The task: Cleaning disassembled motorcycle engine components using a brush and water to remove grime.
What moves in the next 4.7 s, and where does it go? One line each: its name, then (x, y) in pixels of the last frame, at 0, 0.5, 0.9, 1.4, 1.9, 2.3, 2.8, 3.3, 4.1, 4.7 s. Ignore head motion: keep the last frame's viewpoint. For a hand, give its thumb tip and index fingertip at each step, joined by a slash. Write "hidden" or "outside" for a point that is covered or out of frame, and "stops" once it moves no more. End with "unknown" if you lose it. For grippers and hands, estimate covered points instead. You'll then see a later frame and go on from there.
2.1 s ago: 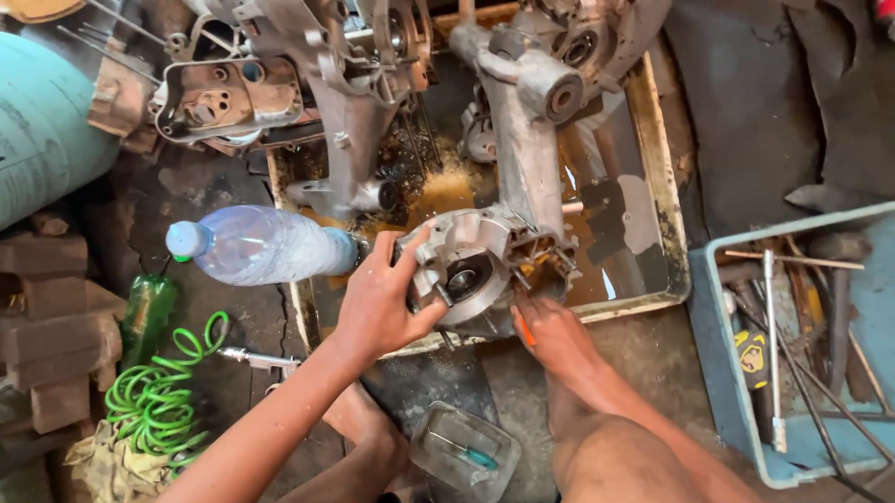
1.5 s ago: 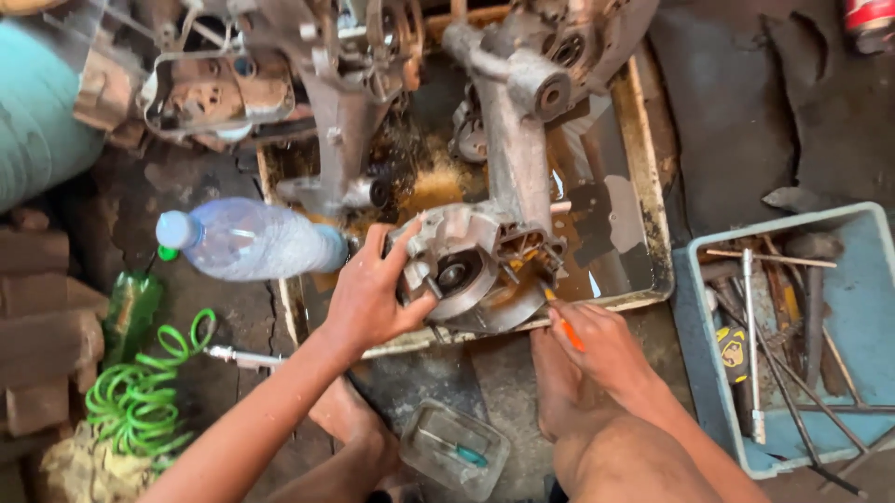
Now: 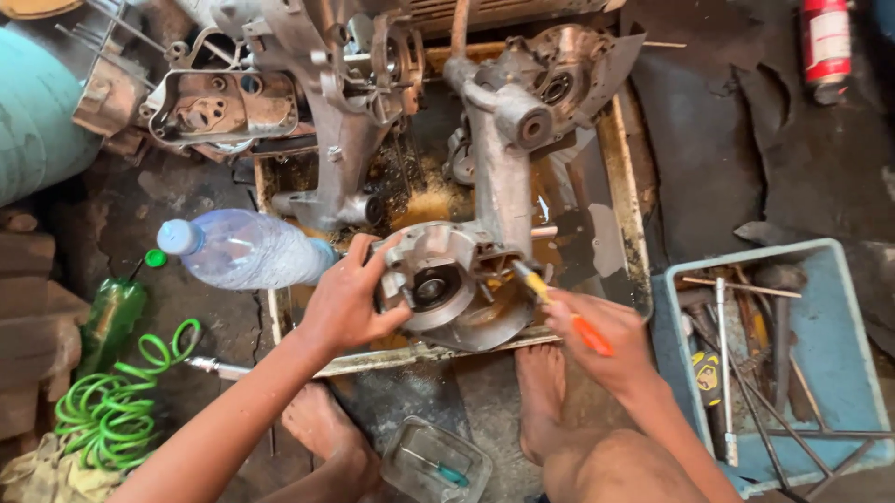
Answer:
orange-handled paintbrush: (557, 305) (549, 249) (513, 294) (528, 269) (507, 290) (515, 292) (505, 286) (482, 292) (484, 271) (499, 269)
silver crankcase half with round bearing housing: (503, 193) (505, 196) (500, 194) (489, 198) (489, 197) (489, 188) (482, 185) (482, 194) (488, 198) (498, 201)
left hand: (403, 307)/(402, 234) (417, 314)/(416, 229) (413, 304)/(382, 249) (389, 290)/(365, 237) (391, 289)/(370, 219) (390, 277)/(366, 228) (384, 278)/(358, 230) (382, 284)/(352, 233) (390, 287)/(365, 217) (404, 290)/(391, 219)
right hand: (558, 309)/(545, 295) (538, 252)/(545, 272) (515, 292)/(533, 290) (521, 270)/(512, 283) (502, 308)/(490, 280) (506, 308)/(493, 284) (500, 309)/(490, 294) (471, 306)/(482, 293) (480, 294)/(478, 300) (495, 290)/(493, 295)

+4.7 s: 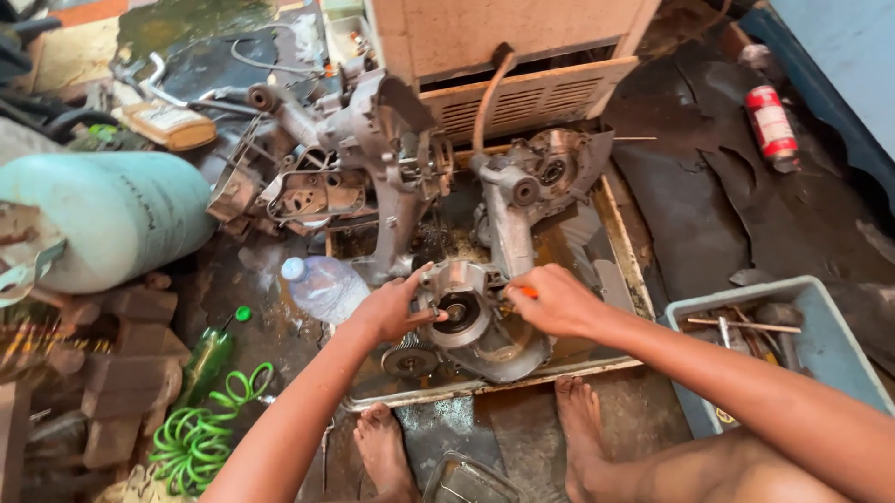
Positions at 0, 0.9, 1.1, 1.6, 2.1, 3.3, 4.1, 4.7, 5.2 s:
orange-handled paintbrush: (515, 289) (520, 292) (518, 298) (520, 297) (515, 317) (498, 278) (498, 275) (505, 272) (498, 286)
left hand: (443, 314)/(432, 264) (436, 338)/(432, 260) (436, 340)/(428, 263) (436, 339)/(430, 262) (445, 343)/(435, 269) (449, 339)/(439, 263) stops
right hand: (513, 303)/(512, 312) (517, 296)/(519, 317) (514, 303)/(516, 319) (513, 306)/(512, 312) (503, 330)/(517, 332) (491, 285)/(478, 280) (498, 271)/(485, 281) (494, 275)/(506, 282) (494, 294)/(510, 301)

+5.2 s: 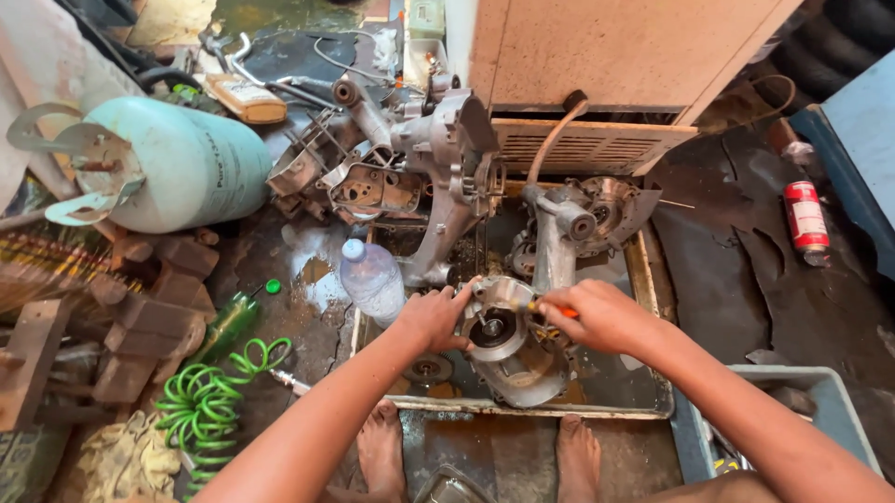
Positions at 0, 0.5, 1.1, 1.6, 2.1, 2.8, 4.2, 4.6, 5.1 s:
orange-handled paintbrush: (545, 307) (546, 296) (579, 281) (587, 273) (602, 279) (620, 278) (616, 268) (608, 274) (605, 241)
silver crankcase half with round bearing housing: (555, 268) (553, 266) (562, 268) (568, 267) (585, 262) (593, 262) (585, 262) stops
left hand: (474, 348)/(475, 277) (470, 347)/(468, 281) (499, 353)/(497, 286) (510, 359)/(508, 293) (569, 368)/(555, 301) (588, 368)/(581, 310) (591, 382)/(580, 311) stops
right hand: (541, 314)/(553, 324) (537, 299)/(537, 300) (565, 283)/(573, 293) (580, 276)/(592, 292) (599, 279)/(614, 299) (616, 278)/(620, 290) (602, 274)/(602, 285) (597, 278)/(600, 292) (602, 246)/(599, 250)

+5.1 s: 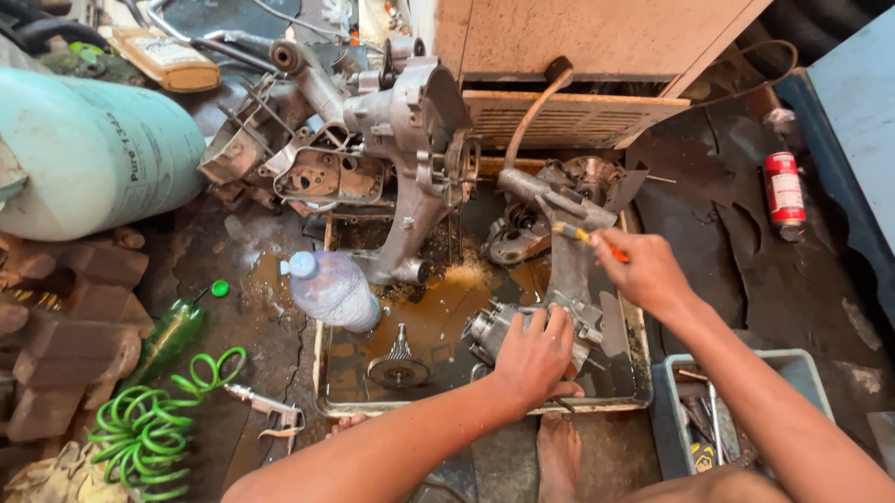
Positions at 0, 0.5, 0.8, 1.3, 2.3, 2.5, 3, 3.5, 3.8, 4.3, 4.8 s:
orange-handled paintbrush: (593, 242) (581, 249) (579, 264) (589, 241) (646, 308) (627, 362) (656, 269) (619, 248) (625, 238) (636, 258) (612, 254)
right hand: (590, 248)/(585, 251) (576, 249)/(574, 255) (572, 270)/(580, 286) (592, 246)/(585, 242) (646, 311)/(643, 308) (624, 363)/(621, 357) (665, 270)/(652, 261) (619, 256)/(619, 254) (626, 247)/(622, 242) (639, 263)/(628, 255) (614, 263)/(606, 256)

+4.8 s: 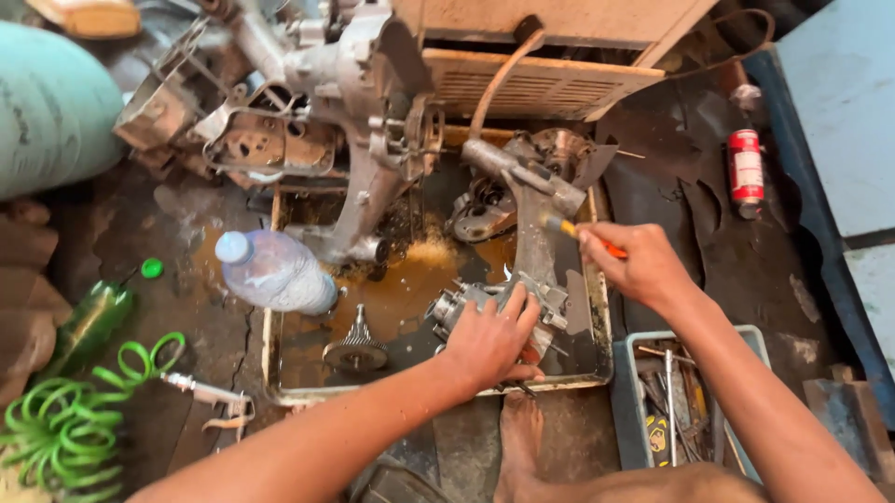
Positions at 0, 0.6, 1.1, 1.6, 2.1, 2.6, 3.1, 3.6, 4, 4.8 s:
orange-handled paintbrush: (582, 235) (583, 221) (595, 203) (583, 226) (570, 248) (572, 237) (586, 240) (570, 223) (579, 229) (601, 224)
right hand: (583, 244)/(575, 236) (581, 225)/(573, 221) (593, 205)/(585, 204) (581, 222)/(577, 235) (570, 249)/(566, 253) (560, 239)/(565, 252) (584, 236)/(580, 241) (574, 240)/(587, 242) (579, 244)/(600, 249) (609, 232)/(602, 224)

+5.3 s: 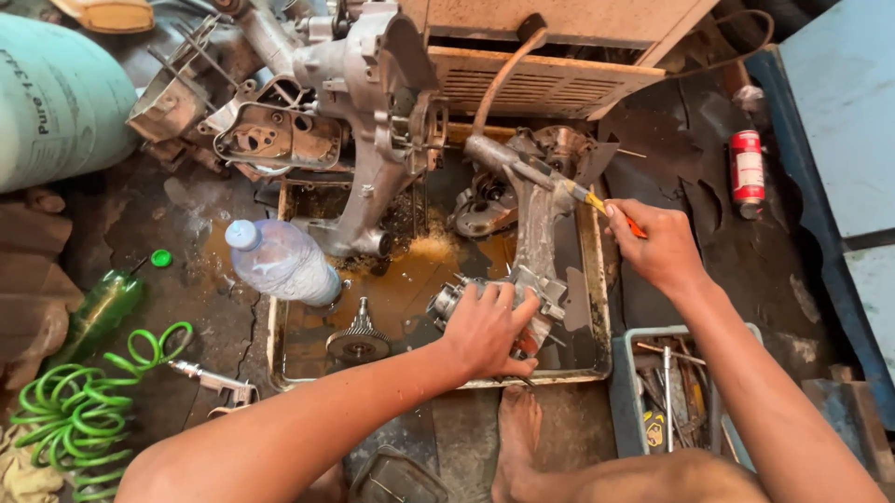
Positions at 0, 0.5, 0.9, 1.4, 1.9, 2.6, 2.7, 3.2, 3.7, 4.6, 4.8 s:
orange-handled paintbrush: (606, 210) (599, 207) (591, 197) (595, 176) (596, 179) (565, 216) (556, 235) (558, 230) (576, 213) (541, 209) (532, 195)
left hand: (529, 364)/(529, 293) (530, 366)/(528, 293) (529, 364)/(529, 291) (530, 386)/(568, 302) (541, 367)/(556, 311) (548, 366)/(559, 307) (547, 366)/(558, 305) (546, 365)/(561, 310) (551, 365)/(568, 311) (555, 363)/(574, 310) (557, 365)/(578, 311)
right hand: (609, 213)/(601, 209) (584, 199)/(582, 193) (573, 196)/(569, 187) (569, 168)/(570, 184) (571, 173)/(574, 193) (548, 211)/(547, 228) (533, 237)/(547, 254) (535, 229)/(535, 234) (553, 206)/(556, 203) (523, 213)/(540, 226) (518, 196)/(535, 204)

